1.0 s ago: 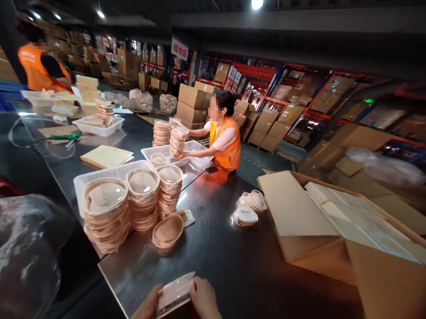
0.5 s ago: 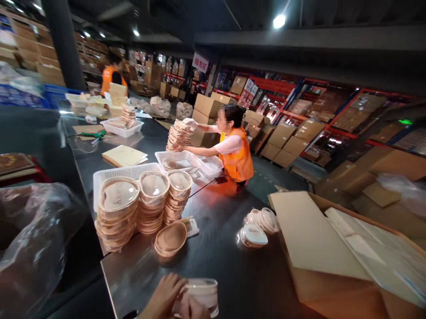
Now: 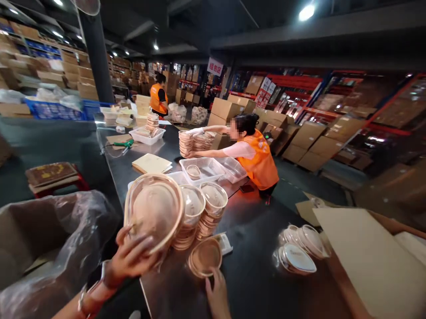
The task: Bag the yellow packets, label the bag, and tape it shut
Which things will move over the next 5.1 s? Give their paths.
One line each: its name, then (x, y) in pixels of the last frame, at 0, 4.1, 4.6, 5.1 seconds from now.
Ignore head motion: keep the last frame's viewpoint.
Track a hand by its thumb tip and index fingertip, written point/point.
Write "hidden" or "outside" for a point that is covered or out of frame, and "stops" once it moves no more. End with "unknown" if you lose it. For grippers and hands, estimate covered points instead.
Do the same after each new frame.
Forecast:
clear-topped oval pouch with pink trim: (154, 211) (206, 264) (210, 277) (198, 304)
left hand: (152, 247)/(160, 249) (204, 282)/(205, 265) (198, 289)/(197, 250) (188, 295)/(199, 283)
right hand: (205, 276)/(204, 269) (211, 279)/(207, 280) (217, 313)/(200, 315) unknown

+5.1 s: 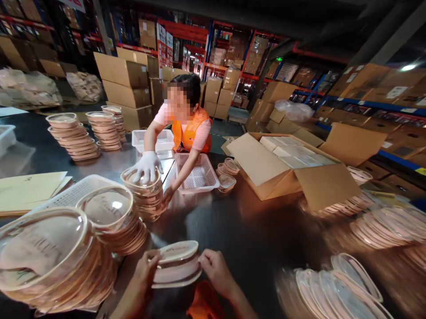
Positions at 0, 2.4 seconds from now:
clear-topped oval pouch with pink trim: (176, 264) (214, 238)
left hand: (160, 273)/(167, 255) (167, 255)/(172, 242)

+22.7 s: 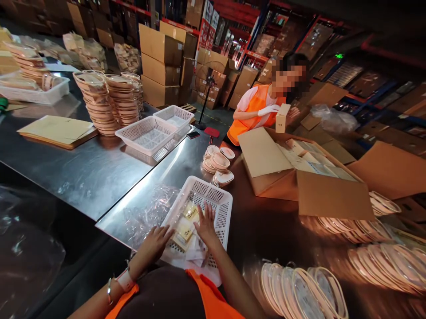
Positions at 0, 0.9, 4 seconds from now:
clear plastic bag: (149, 215) (152, 222) (107, 263)
left hand: (160, 240)/(173, 230) (127, 208)/(128, 210) (139, 276)/(156, 267)
right hand: (197, 222)/(196, 207) (188, 195)/(187, 199) (145, 225)/(145, 222)

